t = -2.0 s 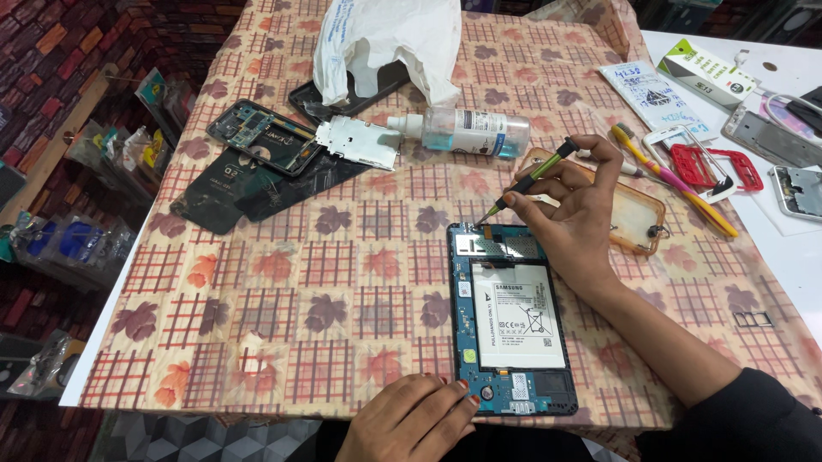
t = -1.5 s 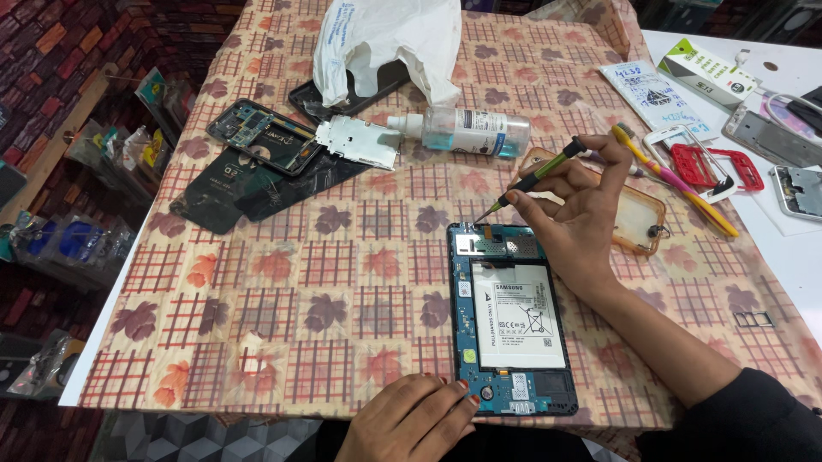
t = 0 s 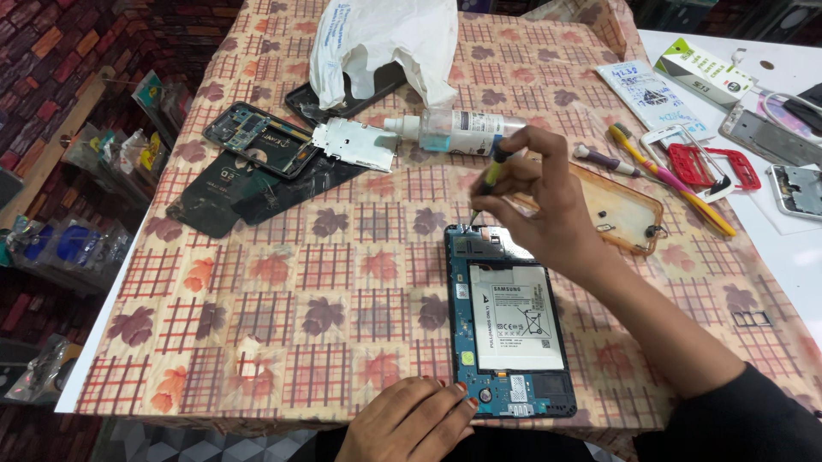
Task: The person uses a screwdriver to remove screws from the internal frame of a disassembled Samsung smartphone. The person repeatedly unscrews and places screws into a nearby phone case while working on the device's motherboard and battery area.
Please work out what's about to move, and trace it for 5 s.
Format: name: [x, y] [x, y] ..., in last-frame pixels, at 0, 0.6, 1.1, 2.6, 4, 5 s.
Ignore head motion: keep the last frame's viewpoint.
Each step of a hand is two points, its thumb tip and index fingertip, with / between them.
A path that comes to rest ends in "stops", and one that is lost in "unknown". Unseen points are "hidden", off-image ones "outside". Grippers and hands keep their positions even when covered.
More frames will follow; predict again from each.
green and black precision screwdriver: [488, 184] [491, 186] [481, 188] [576, 149] [566, 153] [535, 172]
right hand: [480, 200]/[516, 147] [482, 203]/[521, 144] [479, 211]/[509, 161] [564, 159]/[617, 103] [553, 161]/[605, 105] [520, 184]/[586, 130]

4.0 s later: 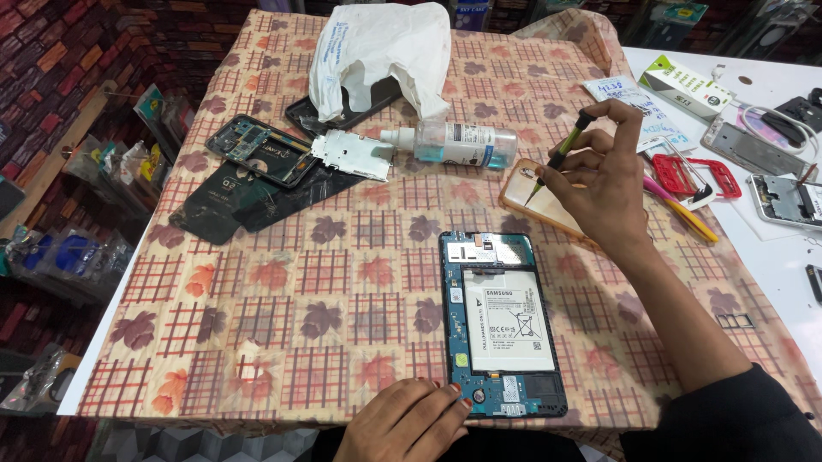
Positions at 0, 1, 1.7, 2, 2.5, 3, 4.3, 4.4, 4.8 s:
green and black precision screwdriver: [556, 159] [526, 177] [496, 192] [496, 191] [496, 192] [495, 193] [475, 189] [469, 183] [467, 192]
right hand: [544, 167]/[592, 114] [511, 189]/[573, 137] [484, 204]/[537, 157] [483, 204]/[536, 157] [483, 205]/[536, 157] [482, 206]/[533, 158] [459, 200]/[493, 144] [456, 203]/[483, 145] [462, 209]/[486, 157]

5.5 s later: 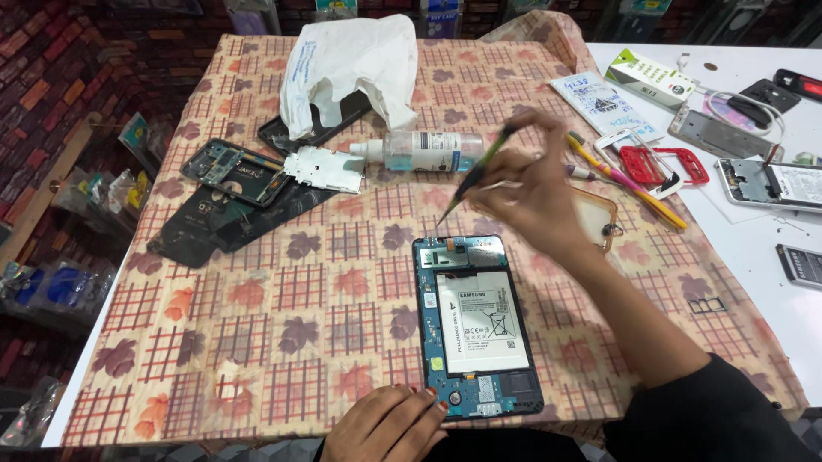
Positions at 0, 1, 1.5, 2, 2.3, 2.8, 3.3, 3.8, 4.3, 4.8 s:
green and black precision screwdriver: [475, 173] [507, 189] [504, 193] [503, 193] [504, 193] [502, 198] [494, 217] [494, 197] stops
left hand: [444, 431]/[439, 406] [450, 429]/[439, 402] [450, 430]/[439, 401] [449, 429]/[438, 402] [448, 430]/[439, 401] [450, 426]/[440, 402] [449, 429]/[440, 402] [451, 433]/[438, 400] [474, 242]/[478, 232] [476, 241]/[471, 228]
right hand: [476, 187]/[511, 124] [505, 207]/[534, 148] [500, 210]/[532, 152] [500, 210]/[533, 153] [501, 209]/[533, 153] [496, 212]/[531, 158] [484, 228]/[522, 185] [498, 213]/[515, 159] [497, 211]/[505, 160] [493, 215]/[515, 159]

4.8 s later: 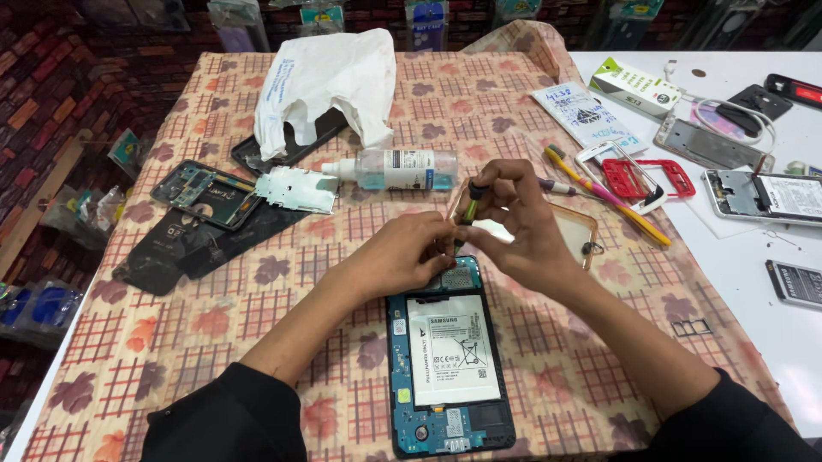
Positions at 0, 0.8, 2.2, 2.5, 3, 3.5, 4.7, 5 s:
green and black precision screwdriver: [466, 222] [471, 215] [413, 221] [417, 220] [420, 224] [411, 229] [414, 225] [417, 222]
left hand: [449, 263]/[443, 250] [462, 256]/[459, 237] [391, 260]/[400, 255] [391, 259]/[400, 256] [393, 261]/[399, 257] [397, 259]/[397, 254] [401, 264]/[397, 256] [402, 266]/[398, 254]
right hand: [461, 239]/[480, 183] [467, 236]/[491, 173] [411, 232]/[430, 172] [415, 233]/[434, 175] [418, 236]/[438, 179] [415, 242]/[426, 191] [416, 241]/[432, 188] [416, 235]/[438, 177]

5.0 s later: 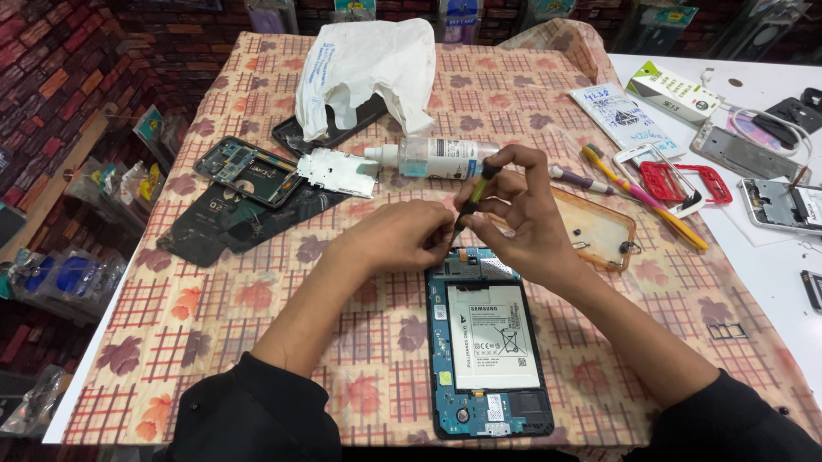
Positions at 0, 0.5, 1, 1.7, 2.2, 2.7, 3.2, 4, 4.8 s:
green and black precision screwdriver: [467, 209] [477, 203] [526, 175] [514, 182] [515, 183] [512, 187] [486, 205] [473, 214] [472, 213]
left hand: [441, 254]/[437, 242] [442, 255]/[448, 223] [447, 245]/[437, 234] [441, 248]/[443, 242] [441, 242]/[438, 242] [450, 245]/[447, 234] [432, 244]/[440, 241] stops
right hand: [465, 222]/[494, 165] [470, 219]/[504, 160] [508, 184]/[549, 132] [496, 191]/[546, 138] [496, 190]/[546, 138] [495, 191]/[542, 141] [472, 216]/[517, 160] [462, 224]/[499, 173] [462, 224]/[496, 171]

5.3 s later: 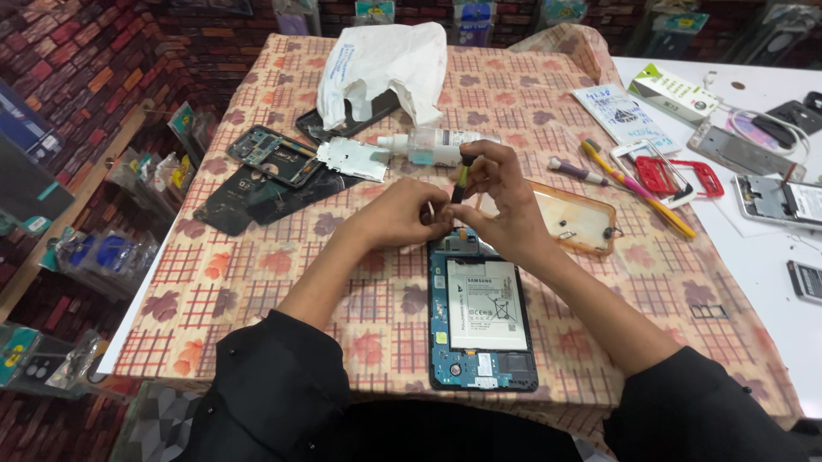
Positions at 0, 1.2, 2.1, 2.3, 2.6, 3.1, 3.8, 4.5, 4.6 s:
green and black precision screwdriver: [459, 193] [550, 125] [459, 187] stops
left hand: [444, 228]/[442, 221] [491, 204]/[486, 190] [429, 232]/[432, 223] [429, 232]/[432, 224] [429, 232]/[433, 225] [427, 231]/[434, 224] [441, 233]/[434, 221] [441, 225]/[433, 218] [441, 225]/[436, 221]
right hand: [452, 206]/[466, 149] [532, 140]/[590, 71] [448, 197]/[478, 142] [449, 200]/[479, 145] [449, 199]/[479, 145] [448, 201]/[471, 144] [447, 204]/[465, 156] [452, 204]/[473, 148] [452, 202]/[473, 146]

